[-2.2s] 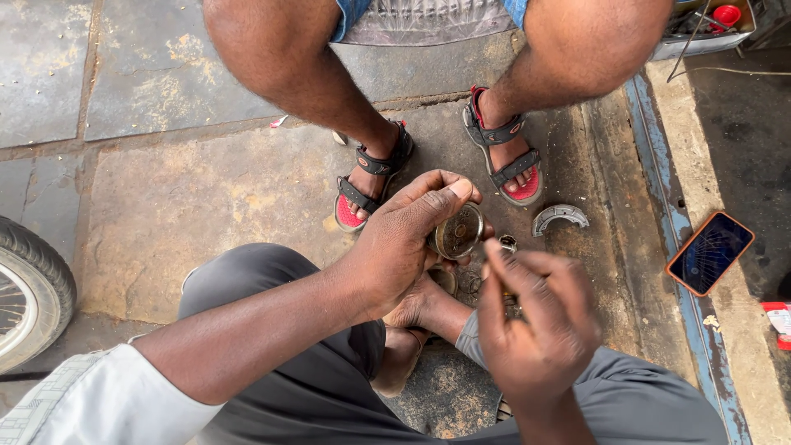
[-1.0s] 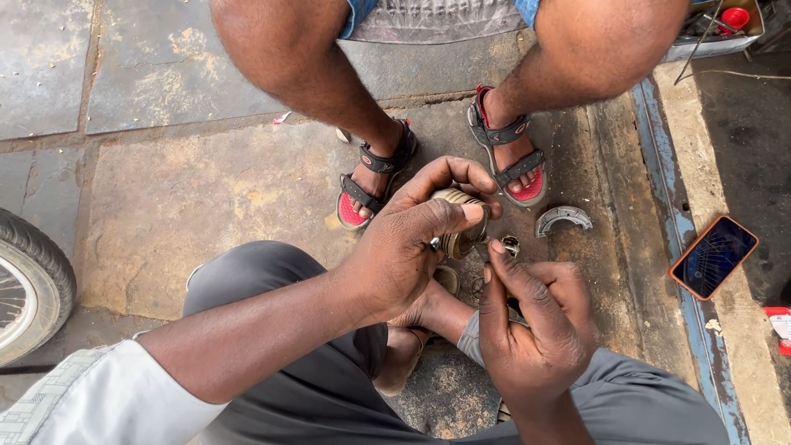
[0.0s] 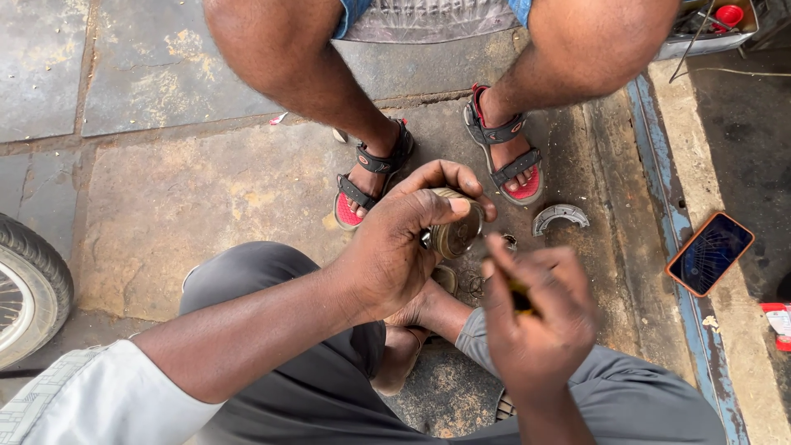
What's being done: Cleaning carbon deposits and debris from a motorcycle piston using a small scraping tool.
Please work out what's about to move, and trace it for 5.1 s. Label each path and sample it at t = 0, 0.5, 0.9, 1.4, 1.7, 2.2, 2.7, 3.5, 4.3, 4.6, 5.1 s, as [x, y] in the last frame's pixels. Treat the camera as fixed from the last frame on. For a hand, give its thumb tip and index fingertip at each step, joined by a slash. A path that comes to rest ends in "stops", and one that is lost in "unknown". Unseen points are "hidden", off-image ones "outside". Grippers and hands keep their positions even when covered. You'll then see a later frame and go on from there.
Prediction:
metal motorcycle piston: [452, 225] [460, 237] [470, 245] [461, 259] [461, 262] [462, 262] [462, 259] [455, 266] stops
yellow utility knife: [518, 294] [522, 284] [535, 272] [528, 286] [524, 300] [518, 307] [523, 307] [501, 325] [481, 332] [478, 337] [477, 339]
left hand: [456, 205]/[472, 188] [473, 216]/[485, 199] [479, 201]/[494, 210] [471, 193]/[483, 233] [473, 195]/[484, 236] [472, 198]/[485, 238] [463, 206]/[483, 233] [465, 221]/[480, 239] stops
right hand: [487, 264]/[498, 242] [496, 251]/[511, 228] [504, 247]/[517, 225] [499, 255]/[511, 233] [496, 267]/[514, 245] [479, 273]/[489, 268] [493, 272]/[496, 257] [465, 279]/[480, 274] [466, 283]/[478, 279] [461, 288]/[474, 283] [458, 287]/[470, 282]

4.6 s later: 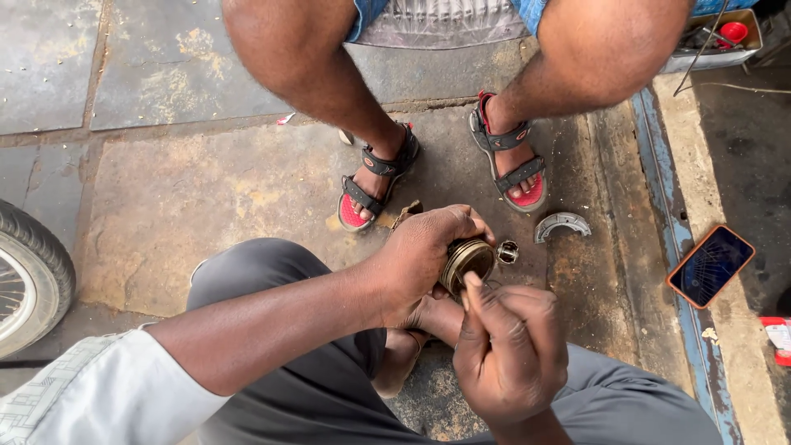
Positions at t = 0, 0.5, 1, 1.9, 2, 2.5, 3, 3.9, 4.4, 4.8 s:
yellow utility knife: [486, 336] [485, 338] [493, 327] [507, 311] [485, 325] [485, 326] [483, 327] [475, 334] [472, 339] [480, 330]
right hand: [470, 287]/[483, 282] [467, 286]/[480, 281] [476, 280]/[487, 270] [477, 275]/[489, 272] [470, 281]/[482, 278] [474, 281]/[486, 278] [471, 285]/[483, 286] [479, 283]/[492, 278] [478, 283]/[491, 277] [487, 275]/[500, 270]

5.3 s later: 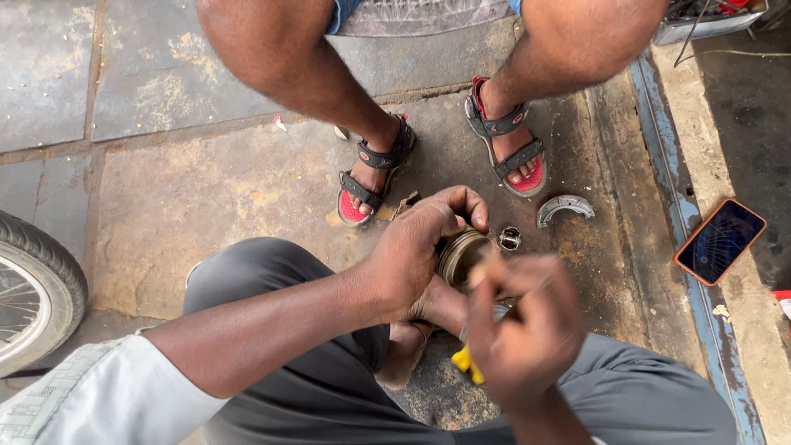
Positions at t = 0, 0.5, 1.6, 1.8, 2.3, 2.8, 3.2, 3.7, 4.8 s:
metal motorcycle piston: [463, 258] [462, 256] [463, 259] [462, 258] [461, 260] [472, 261] [480, 261] [478, 257] [477, 269]
yellow utility knife: [472, 329] [460, 329] [467, 327] [455, 330] [479, 325] [486, 325] [529, 303] [497, 312] [497, 328]
left hand: [457, 225]/[480, 228] [457, 227]/[480, 230] [459, 226]/[478, 230] [459, 227]/[478, 230] [456, 226]/[481, 228] [479, 312]/[531, 205] [478, 311]/[535, 224] [483, 301]/[505, 240] [479, 294]/[485, 251]
right hand: [481, 266]/[493, 261] [472, 275]/[481, 264] [476, 269]/[490, 266] [466, 279]/[478, 274] [486, 264]/[496, 263] [495, 268]/[505, 261] [543, 258]/[557, 250] [499, 261]/[512, 249] [506, 268]/[516, 262]

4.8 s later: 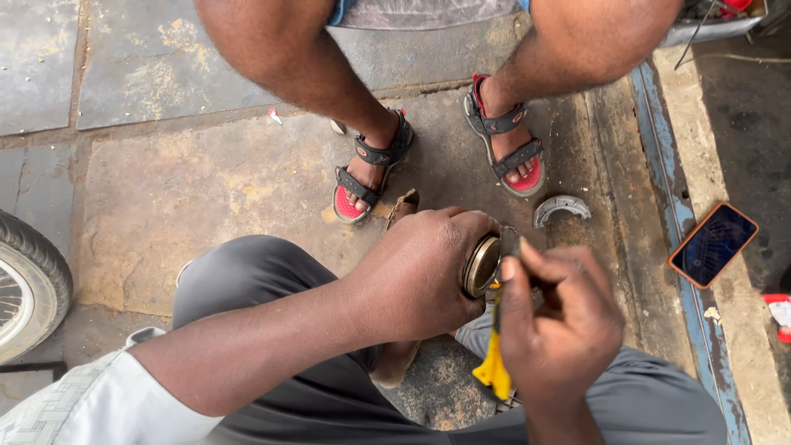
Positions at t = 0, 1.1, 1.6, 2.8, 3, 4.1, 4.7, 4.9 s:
metal motorcycle piston: [480, 265] [474, 272] [476, 262] [468, 268] [469, 261] [481, 251] [438, 238] [450, 325]
yellow utility knife: [499, 325] [492, 324] [495, 321] [474, 325] [472, 311] [497, 310] [503, 296] [499, 294]
left hand: [481, 290]/[487, 246] [471, 312]/[481, 264] [474, 295]/[485, 248] [466, 327]/[502, 243] [471, 323]/[503, 243] [462, 283]/[494, 215] [434, 285]/[458, 226] [449, 378]/[489, 299]
right hand: [509, 264]/[520, 258] [500, 262]/[513, 253] [503, 263]/[515, 254] [476, 286]/[488, 273] [475, 284]/[489, 270] [505, 250]/[516, 250] [520, 253]/[524, 237] [524, 257]/[536, 238]

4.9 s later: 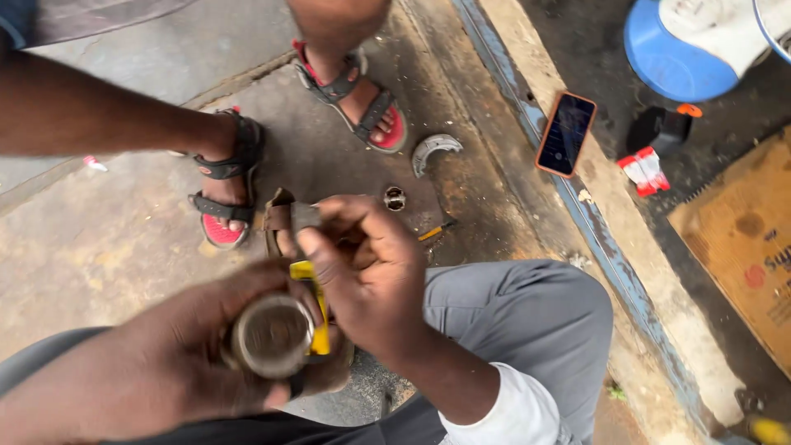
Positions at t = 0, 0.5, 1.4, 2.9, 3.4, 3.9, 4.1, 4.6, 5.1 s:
metal motorcycle piston: [271, 334] [263, 320] [250, 344] [249, 317] [339, 365] [299, 281] [292, 276] stops
yellow utility knife: [308, 282] [269, 249] [261, 240] [237, 246] [351, 291] [390, 265] [348, 265] [345, 295] [343, 329]
left hand: [283, 387]/[311, 287] [271, 383]/[300, 290] [272, 383]/[294, 290] [262, 379]/[265, 272] [340, 420]/[355, 340] [321, 324]/[322, 257] [310, 313]/[304, 247] [323, 297]/[307, 239] [320, 304]/[307, 243]
right hand: [315, 236]/[323, 211] [416, 235]/[410, 206] [447, 337]/[438, 310] [388, 359]/[355, 332] [385, 265]/[339, 245] [379, 218]/[360, 205] [340, 240]/[339, 196] [310, 270]/[298, 226] [321, 262]/[316, 218]

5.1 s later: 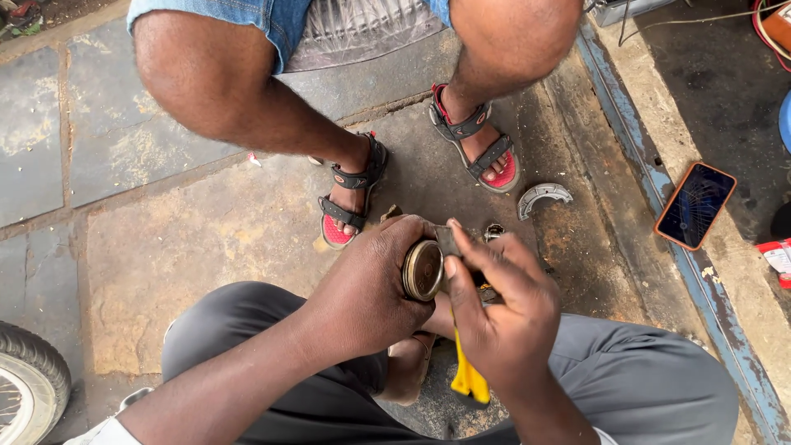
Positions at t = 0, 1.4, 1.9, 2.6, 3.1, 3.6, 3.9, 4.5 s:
metal motorcycle piston: [421, 271] [414, 266] [411, 265] [404, 267] [403, 260] [424, 267] [428, 269] [431, 267]
yellow utility knife: [461, 325] [442, 330] [444, 323] [444, 316] [442, 306] [441, 331] [430, 344] [448, 328]
left hand: [439, 301]/[437, 246] [442, 301]/[433, 245] [436, 290]/[431, 238] [431, 299]/[428, 235] [428, 290]/[426, 231] [433, 288]/[429, 249] [440, 292]/[439, 243] [442, 301]/[444, 241]
right hand: [451, 263]/[458, 225] [429, 276]/[435, 236] [429, 272]/[435, 234] [426, 274]/[426, 233] [426, 265]/[424, 227] [439, 277]/[445, 241] [436, 288]/[440, 256] [452, 271]/[457, 236]

